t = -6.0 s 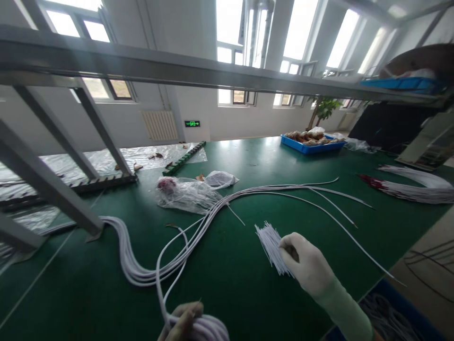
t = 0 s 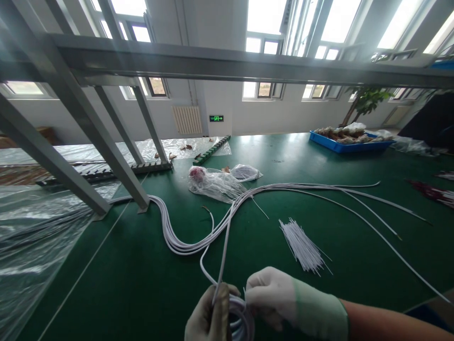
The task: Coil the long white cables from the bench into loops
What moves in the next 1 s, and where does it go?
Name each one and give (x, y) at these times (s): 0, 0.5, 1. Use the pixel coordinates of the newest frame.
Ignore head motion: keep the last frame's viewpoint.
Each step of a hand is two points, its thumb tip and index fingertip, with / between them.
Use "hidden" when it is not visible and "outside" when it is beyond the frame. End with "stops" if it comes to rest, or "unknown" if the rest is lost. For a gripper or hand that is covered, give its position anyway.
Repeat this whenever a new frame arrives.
white twist tie: (245, 295) (245, 313) (240, 299)
right hand: (244, 296)/(255, 309) (246, 318)/(256, 318) (248, 289)/(243, 287)

